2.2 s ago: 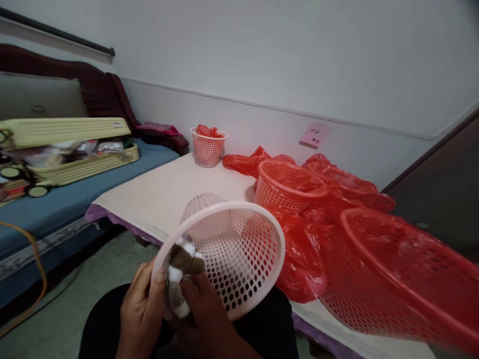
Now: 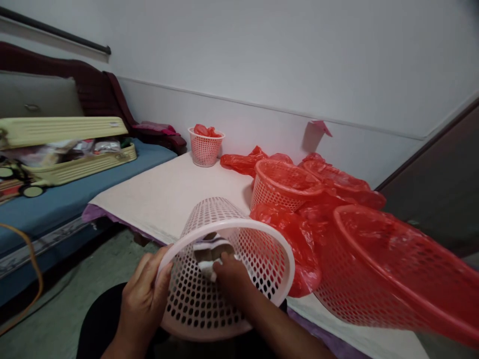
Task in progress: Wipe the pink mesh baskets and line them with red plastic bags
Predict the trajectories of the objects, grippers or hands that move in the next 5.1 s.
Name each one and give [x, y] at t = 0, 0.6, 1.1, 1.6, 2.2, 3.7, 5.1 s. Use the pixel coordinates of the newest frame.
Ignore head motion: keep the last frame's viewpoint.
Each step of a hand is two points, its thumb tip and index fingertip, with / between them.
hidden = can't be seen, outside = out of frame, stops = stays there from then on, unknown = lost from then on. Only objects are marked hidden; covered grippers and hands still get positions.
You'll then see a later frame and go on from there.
pale pink mesh basket: [225, 269] [218, 259] [213, 263] [215, 260] [216, 241] [215, 235] [217, 259]
brown and white striped cloth: [211, 253] [192, 285] [184, 265] [191, 288] [184, 268] [184, 262] [190, 258]
left hand: [168, 265]/[174, 246] [164, 243]/[167, 234] [153, 258]/[157, 243] [154, 244]/[157, 229] [163, 253]/[162, 244] [166, 253]/[164, 243] [160, 265]/[163, 254]
right hand: [223, 271]/[220, 268] [198, 318]/[194, 301] [197, 294]/[192, 284] [197, 334]/[197, 318] [184, 323]/[182, 289] [181, 315]/[182, 280] [201, 284]/[193, 270]

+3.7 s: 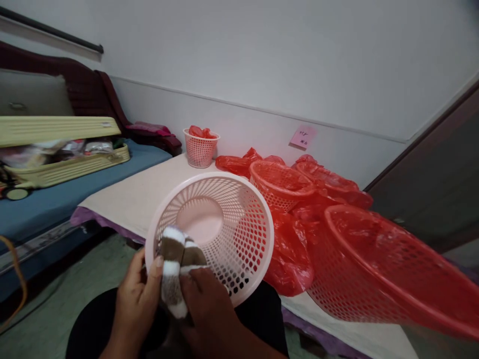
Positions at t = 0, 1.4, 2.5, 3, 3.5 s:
pale pink mesh basket: [210, 236] [211, 260] [213, 232] [205, 258] [213, 259]
brown and white striped cloth: [178, 264] [184, 261] [183, 262] [224, 247] [211, 259]
left hand: [159, 256]/[157, 246] [153, 269]/[156, 258] [161, 254]/[157, 242] [152, 251]/[150, 235] [163, 246]/[161, 232]
right hand: [175, 319]/[176, 283] [195, 286]/[187, 272] [187, 308]/[184, 279] [242, 254]/[237, 251] [220, 275]/[216, 273]

